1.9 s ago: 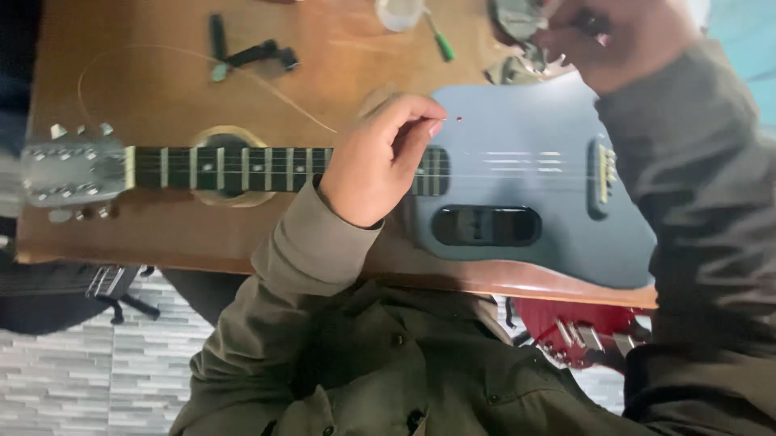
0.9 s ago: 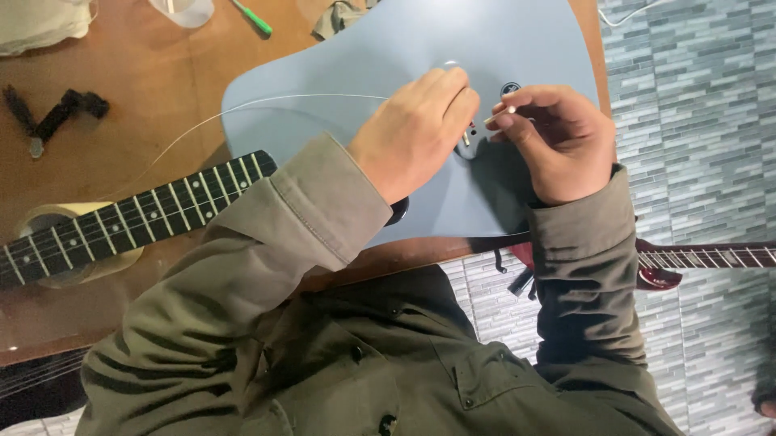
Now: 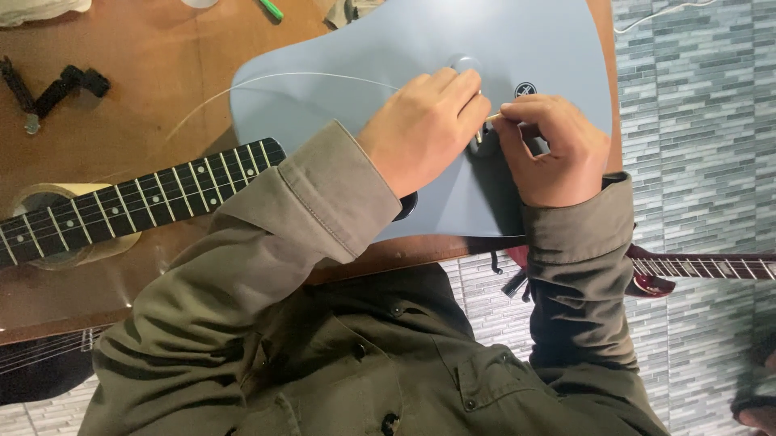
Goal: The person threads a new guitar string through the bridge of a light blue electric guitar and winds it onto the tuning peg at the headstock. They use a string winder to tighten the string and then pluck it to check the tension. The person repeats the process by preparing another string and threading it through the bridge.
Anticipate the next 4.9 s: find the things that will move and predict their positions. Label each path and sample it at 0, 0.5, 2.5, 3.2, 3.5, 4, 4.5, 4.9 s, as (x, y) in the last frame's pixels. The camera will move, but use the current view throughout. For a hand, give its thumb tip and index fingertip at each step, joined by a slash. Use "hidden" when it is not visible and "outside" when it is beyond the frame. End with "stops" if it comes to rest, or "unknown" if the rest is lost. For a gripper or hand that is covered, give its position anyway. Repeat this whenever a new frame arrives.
thin metal guitar string: (273, 75) (264, 84) (327, 72) outside hidden hidden hidden hidden
right hand: (504, 114)/(507, 116) (502, 112)/(488, 116) (415, 115)/(416, 120) outside outside outside outside outside

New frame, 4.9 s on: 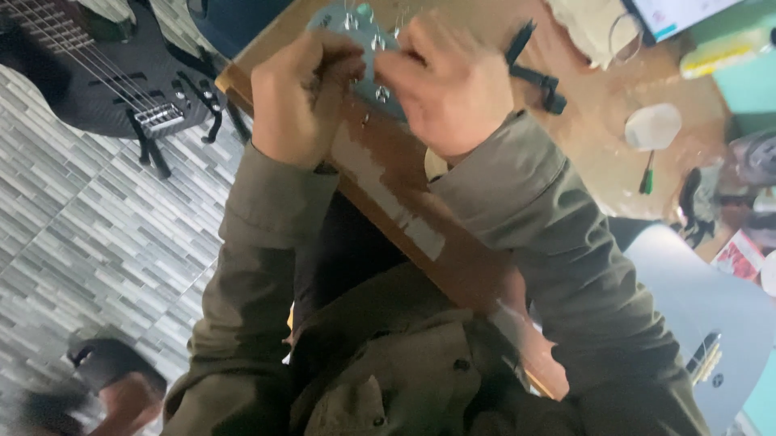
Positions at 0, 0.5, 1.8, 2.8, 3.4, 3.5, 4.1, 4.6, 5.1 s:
left hand: (348, 64)/(359, 63) (354, 69)/(354, 72) (345, 80)/(346, 65) (326, 61)/(319, 63) (271, 39)/(274, 42) (252, 34)/(259, 33) (303, 59)/(313, 59) (257, 12)/(278, 13) outside
right hand: (409, 59)/(392, 79) (385, 74)/(394, 86) (383, 72)/(376, 79) (365, 69)/(359, 53) (372, 79)/(374, 74) (376, 80)/(378, 74) (368, 80)/(371, 76) (377, 81)/(367, 76) (404, 117)/(410, 101)

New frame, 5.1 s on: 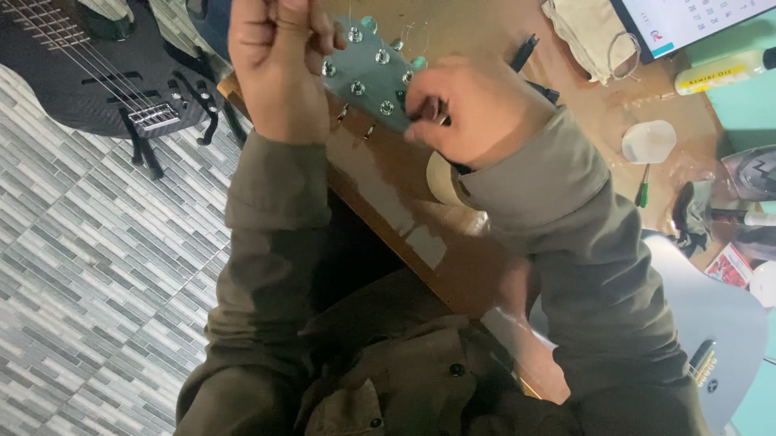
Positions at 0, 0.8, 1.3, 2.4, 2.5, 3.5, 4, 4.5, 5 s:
thin metal guitar string: (390, 97) (387, 98) (388, 101) (454, 138) (457, 137) (459, 141) (460, 144) hidden hidden
black string winder: (531, 73) (531, 73) (531, 73) (531, 73) (531, 73) (531, 73) (555, 72) (390, 136) (323, 112)
left hand: outside/(309, 7) (283, 11)/(300, 8) (280, 7)/(294, 10) (358, 82)/(359, 70) (353, 80)/(355, 70) (341, 73)/(349, 84) (342, 87)/(350, 89) (328, 114)/(341, 100) (333, 125)/(311, 125)
right hand: (407, 129)/(413, 114) (414, 107)/(425, 116) (405, 118)/(413, 111) (468, 65)/(477, 22) (501, 53)/(503, 45) unknown

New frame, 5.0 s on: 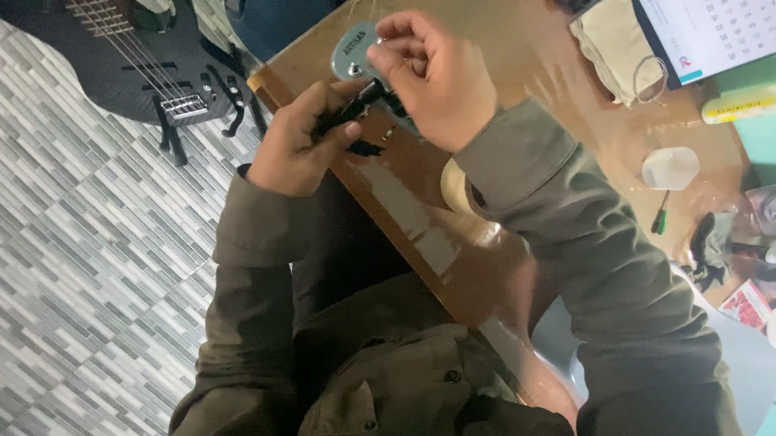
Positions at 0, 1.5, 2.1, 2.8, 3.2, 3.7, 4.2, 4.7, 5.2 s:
thin metal guitar string: hidden hidden (403, 57) (432, 116) (432, 117) (431, 119) (438, 124) stops
black string winder: (352, 113) (310, 130) (328, 145) (333, 113) (335, 117) (338, 121) (353, 140) (338, 110) (363, 147)
left hand: (358, 127)/(337, 125) (338, 135)/(299, 132) (344, 146)/(339, 130) (323, 122)/(325, 113) (307, 146)/(328, 112) (320, 129)/(331, 116) (330, 155)/(346, 144) (323, 125)/(326, 112) (352, 160)/(359, 151)
right hand: (375, 57)/(375, 38) (365, 111)/(345, 96) (381, 80)/(362, 77) (414, 43)/(396, 55) (418, 35)/(399, 57) (404, 64)/(386, 77) (417, 41)/(404, 52) (430, 53)/(422, 57) (455, 52)/(470, 64)

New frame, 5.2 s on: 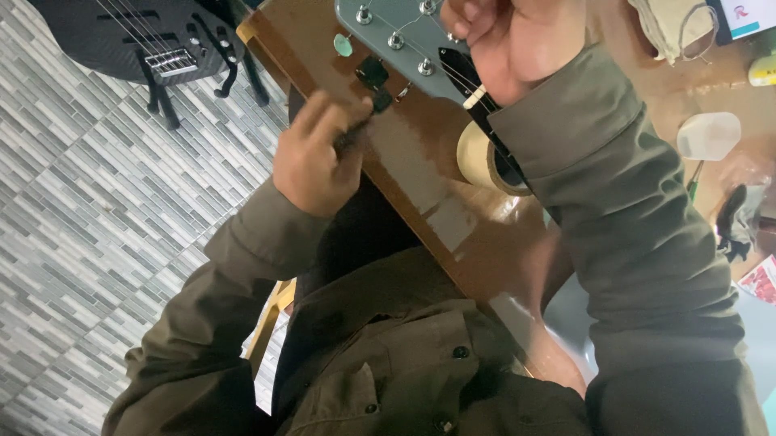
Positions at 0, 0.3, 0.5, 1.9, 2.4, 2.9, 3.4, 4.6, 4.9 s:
black string winder: (369, 111) (333, 67) (345, 86) (341, 73) (375, 112) (343, 80) (343, 83) (361, 107) (346, 90)
left hand: (354, 126)/(362, 114) (336, 76)/(323, 73) (316, 110)/(330, 85) (342, 76)/(331, 83) (340, 149)/(368, 117) (318, 102)/(325, 85) (346, 87)/(342, 87) (353, 127)/(353, 116) (345, 94)/(345, 98)

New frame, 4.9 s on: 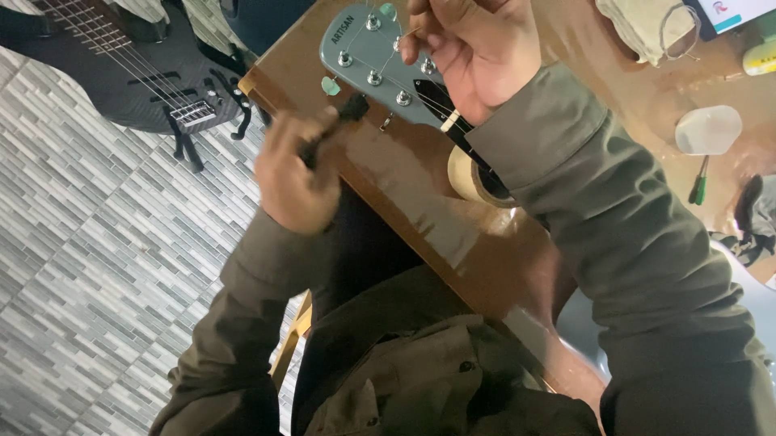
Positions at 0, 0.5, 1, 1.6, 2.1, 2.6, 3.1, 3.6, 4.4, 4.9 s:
black string winder: (332, 124) (357, 140) (324, 114) (356, 137) (323, 114) (340, 129) (354, 136) (325, 113) (342, 130) (342, 147)
left hand: (331, 128)/(332, 131) (331, 178)/(343, 161) (325, 124)/(315, 123) (352, 150)/(351, 147) (324, 128)/(314, 125) (332, 145)/(332, 141) (348, 147)/(348, 155) (314, 127)/(315, 123) (341, 145)/(338, 140) (341, 165)/(340, 148)
right hand: outside/(432, 13) (438, 3)/(430, 1) outside/(428, 6) outside/(434, 7) outside/(428, 11) outside/(425, 10) outside/(427, 6) outside/(425, 2) outside/(425, 6) (398, 30)/(388, 20)

